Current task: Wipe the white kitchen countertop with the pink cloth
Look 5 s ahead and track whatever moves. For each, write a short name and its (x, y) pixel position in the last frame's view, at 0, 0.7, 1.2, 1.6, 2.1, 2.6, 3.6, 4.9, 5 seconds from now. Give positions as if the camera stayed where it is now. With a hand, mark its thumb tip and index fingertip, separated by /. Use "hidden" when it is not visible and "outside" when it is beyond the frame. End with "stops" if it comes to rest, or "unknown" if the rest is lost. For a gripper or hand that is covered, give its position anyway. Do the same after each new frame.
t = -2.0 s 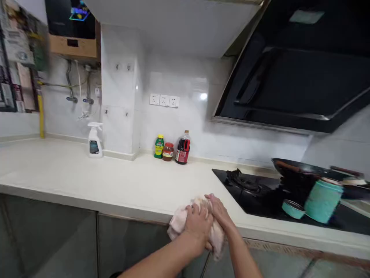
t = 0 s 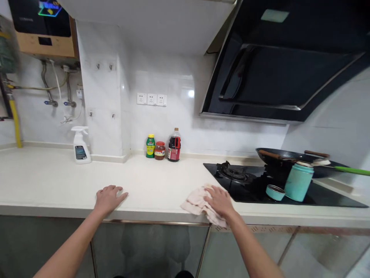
pink cloth: (205, 205) (144, 206) (200, 209) (249, 210) (195, 212) (147, 211) (145, 189) (197, 178) (187, 176)
right hand: (206, 197)/(205, 190) (137, 224)/(142, 201) (204, 224)/(200, 204) (258, 225)/(252, 205) (199, 225)/(193, 205) (153, 222)/(145, 205) (140, 188)/(142, 182) (192, 175)/(196, 171) (183, 172)/(186, 169)

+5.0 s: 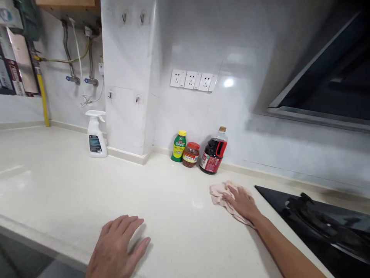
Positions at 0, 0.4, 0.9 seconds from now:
pink cloth: (230, 201) (162, 186) (157, 239)
left hand: (143, 238)/(146, 223) (140, 240)/(141, 222) (132, 234)/(132, 214)
right hand: (225, 195)/(228, 188) (156, 186)/(157, 176) (154, 242)/(144, 228)

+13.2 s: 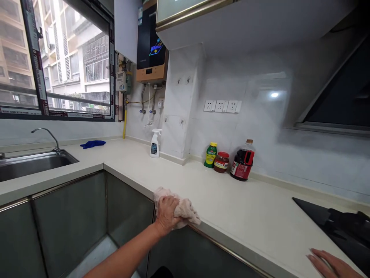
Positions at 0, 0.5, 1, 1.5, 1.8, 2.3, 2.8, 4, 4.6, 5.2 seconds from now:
pink cloth: (177, 208) (188, 212) (199, 217) (192, 217) (189, 213) (229, 235) (248, 224) (239, 216) (289, 236) (229, 195)

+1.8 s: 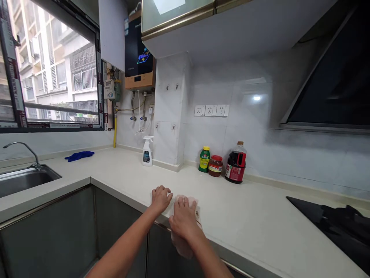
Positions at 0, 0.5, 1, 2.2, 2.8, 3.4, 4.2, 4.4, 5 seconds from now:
pink cloth: (186, 225) (231, 247) (248, 232) (239, 223) (289, 240) (226, 201) (241, 202) (220, 197) (167, 184)
left hand: (171, 193)/(171, 193) (175, 199)/(172, 195) (177, 200)/(173, 196) (176, 200)/(174, 196) (178, 201)/(176, 197) (179, 201)/(177, 197) (177, 201)/(177, 197) (178, 201)/(178, 196) (176, 195)/(173, 183)
right hand: (172, 216)/(177, 199) (224, 230)/(218, 217) (230, 219)/(231, 209) (225, 218)/(224, 206) (288, 237)/(289, 226) (220, 197)/(223, 189) (236, 198)/(237, 193) unknown

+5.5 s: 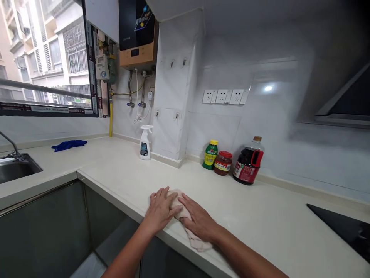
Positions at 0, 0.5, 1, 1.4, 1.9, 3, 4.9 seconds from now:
pink cloth: (186, 219) (194, 212) (228, 204) (307, 242) outside (207, 244) hidden
left hand: (179, 206)/(176, 194) (184, 208)/(181, 202) (187, 216)/(184, 206) (184, 213)/(183, 205) (185, 213)/(184, 204) (186, 208)/(183, 197) (182, 204)/(178, 190)
right hand: (183, 219)/(178, 198) (191, 213)/(185, 196) (225, 201)/(222, 189) (299, 235)/(298, 221) outside/(320, 264) (201, 246)/(197, 217) unknown

